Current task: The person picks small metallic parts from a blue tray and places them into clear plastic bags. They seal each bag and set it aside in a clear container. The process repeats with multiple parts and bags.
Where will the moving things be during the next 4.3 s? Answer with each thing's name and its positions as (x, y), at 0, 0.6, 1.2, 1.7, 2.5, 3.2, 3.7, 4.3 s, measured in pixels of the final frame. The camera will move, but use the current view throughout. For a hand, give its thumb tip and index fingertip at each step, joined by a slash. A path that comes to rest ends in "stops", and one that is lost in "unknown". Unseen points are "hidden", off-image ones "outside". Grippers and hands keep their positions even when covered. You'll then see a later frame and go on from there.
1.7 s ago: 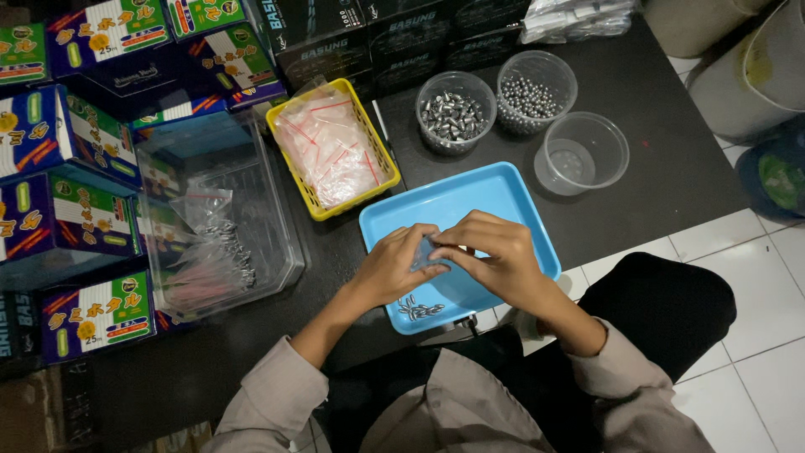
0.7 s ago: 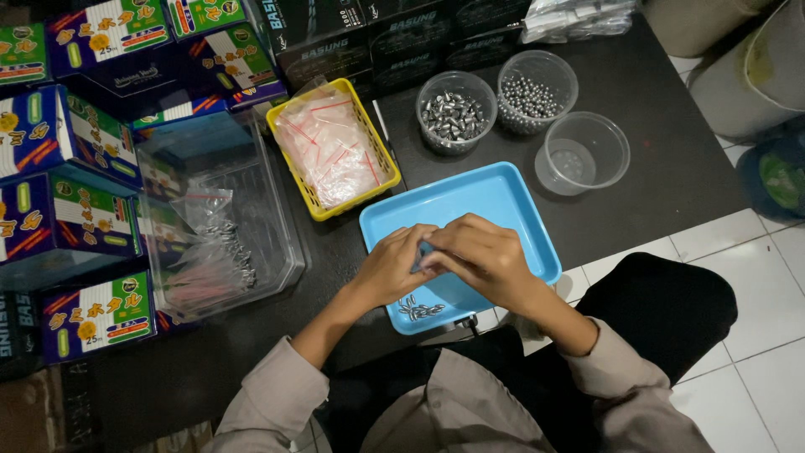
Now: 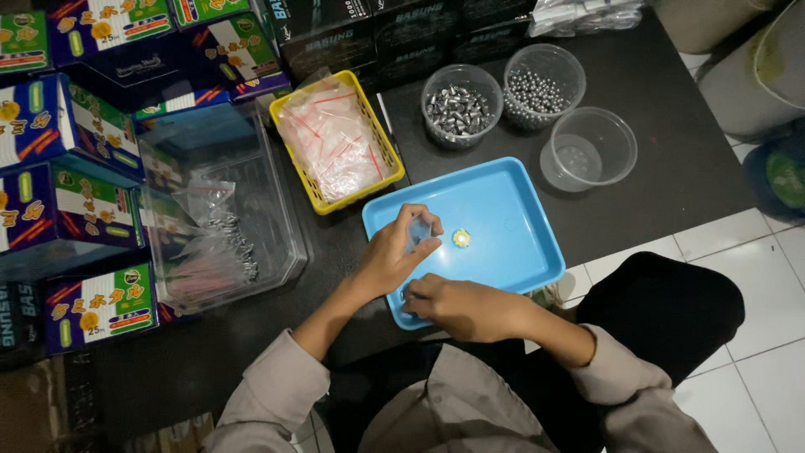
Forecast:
small clear zip bag: (420, 233) (422, 233) (434, 240) (432, 242) (434, 242) (431, 243) (425, 238) (428, 236)
left hand: (439, 240)/(428, 223) (438, 237)/(429, 225) (448, 254)/(440, 233) (448, 254)/(442, 229) (450, 254)/(442, 227) (448, 253)/(439, 232) (446, 249)/(434, 232) (446, 247)/(433, 233)
right hand: (436, 315)/(415, 309) (410, 320)/(412, 317) (458, 247)/(447, 246) (458, 238)/(440, 245) (453, 232)/(437, 233) (434, 241)/(434, 238) (446, 319)/(429, 302) (423, 322)/(417, 317)

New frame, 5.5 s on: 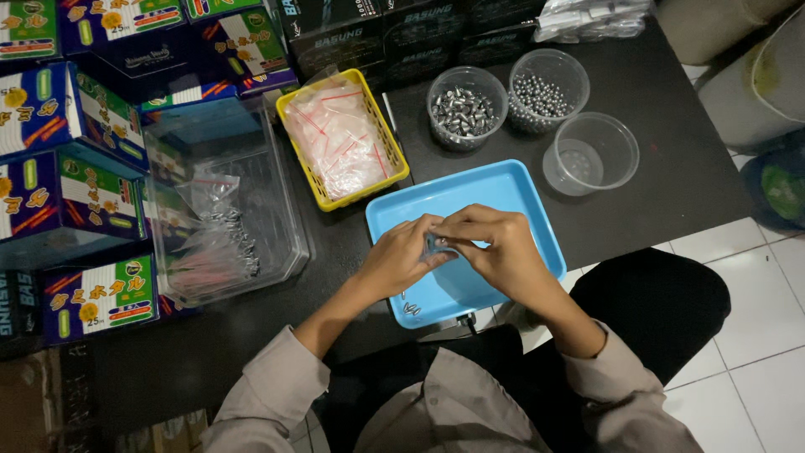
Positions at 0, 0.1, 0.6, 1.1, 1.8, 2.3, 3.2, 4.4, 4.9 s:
small clear zip bag: (435, 243) (435, 243) (435, 241) (434, 242) (434, 243) (437, 240) (434, 244) (422, 230) (421, 230)
left hand: (448, 253)/(442, 228) (449, 255)/(443, 226) (450, 252)/(442, 231) (447, 253)/(441, 223) (448, 254)/(441, 219) (452, 254)/(443, 230) (438, 251)/(437, 229) (439, 235)/(425, 226) (441, 235)/(427, 226)
right hand: (442, 237)/(432, 235) (442, 239)/(430, 236) (442, 237)/(431, 233) (441, 233)/(430, 226) (436, 234)/(423, 226) (449, 239)/(437, 221) (436, 240)/(427, 227) (431, 310)/(401, 298) (410, 321)/(410, 324)

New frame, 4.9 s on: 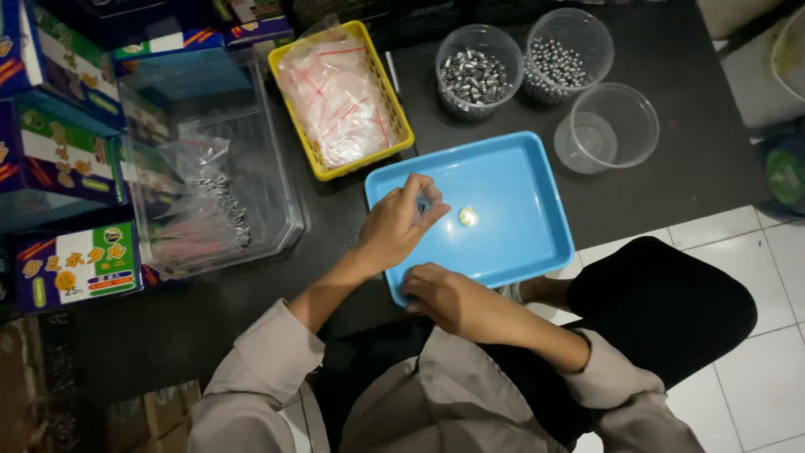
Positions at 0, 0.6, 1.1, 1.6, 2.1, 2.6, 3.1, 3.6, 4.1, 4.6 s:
small clear zip bag: (424, 204) (429, 203) (425, 200) (436, 212) (432, 217) (431, 215) (428, 206) (428, 211) (455, 201) (448, 210)
bunch of small metal parts: hidden hidden (414, 305) (470, 211) (440, 212) hidden hidden hidden hidden hidden
left hand: (445, 210)/(430, 200) (447, 207)/(430, 200) (442, 199)/(425, 195) (454, 221)/(437, 209) (443, 223)/(437, 212) (447, 224)/(437, 208) (446, 207)/(428, 203) (436, 222)/(435, 203) (448, 207)/(452, 200) (446, 209)/(446, 206)
right hand: (409, 299)/(408, 302) (410, 313)/(406, 314) (410, 311)/(408, 310) (470, 210)/(464, 209) (459, 210)/(439, 214) (451, 213)/(436, 204) (428, 312)/(423, 309) (432, 232)/(432, 232) (458, 208)/(450, 188) (465, 211)/(457, 205)

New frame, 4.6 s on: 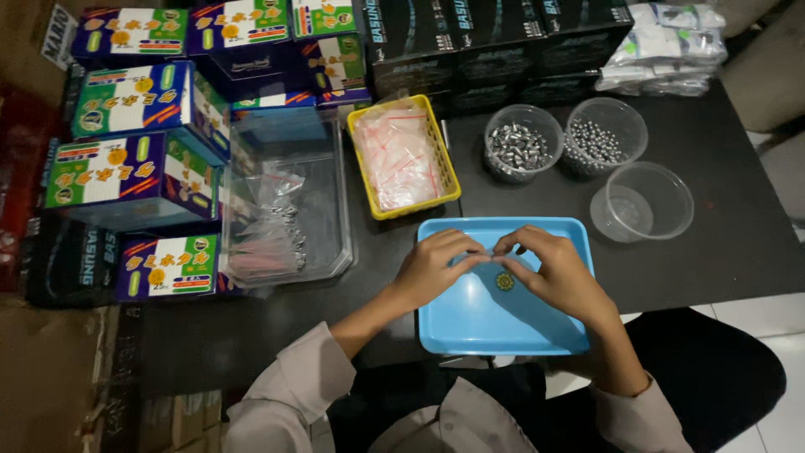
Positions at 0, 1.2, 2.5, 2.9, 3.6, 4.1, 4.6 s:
small clear zip bag: (492, 257) (484, 266) (288, 137) (260, 170) (285, 200) stops
blue plastic tray: (506, 286) (506, 286) (506, 286) (506, 286) (506, 286) (514, 267) (543, 253)
bunch of filled zip bags: (268, 234) (268, 234) (283, 244) (275, 240) stops
left hand: (487, 259)/(488, 256) (469, 263)/(483, 271) (283, 197)/(291, 205) (269, 191)/(275, 201) (361, 253)/(362, 252) (441, 283)/(442, 267) (458, 281)/(460, 274)
right hand: (505, 262)/(498, 255) (508, 270)/(502, 274) (271, 128)/(276, 129) (259, 171)/(273, 174) (483, 218)/(478, 195) (597, 274)/(592, 240) (548, 177)/(556, 174)

